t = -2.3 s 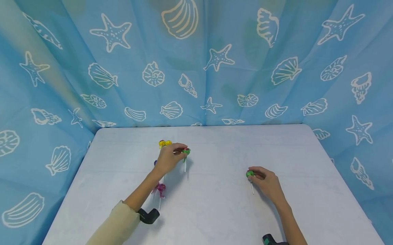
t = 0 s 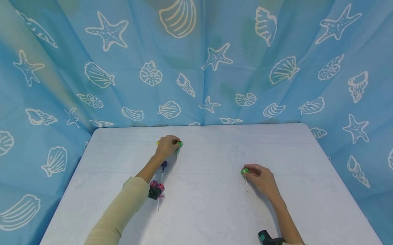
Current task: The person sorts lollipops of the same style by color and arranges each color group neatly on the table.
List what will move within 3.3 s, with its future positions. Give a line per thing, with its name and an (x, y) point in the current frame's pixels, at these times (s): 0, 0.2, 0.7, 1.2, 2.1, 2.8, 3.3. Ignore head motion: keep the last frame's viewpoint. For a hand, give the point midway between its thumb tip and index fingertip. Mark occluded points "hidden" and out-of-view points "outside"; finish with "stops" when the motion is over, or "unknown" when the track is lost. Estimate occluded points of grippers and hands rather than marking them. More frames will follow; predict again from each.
green lollipop: (244, 172) (239, 168) (226, 158) (214, 149) (196, 146) (190, 145) (187, 145)
right hand: (245, 168) (240, 165) (228, 155) (216, 146) (198, 142) (193, 142) (190, 142)

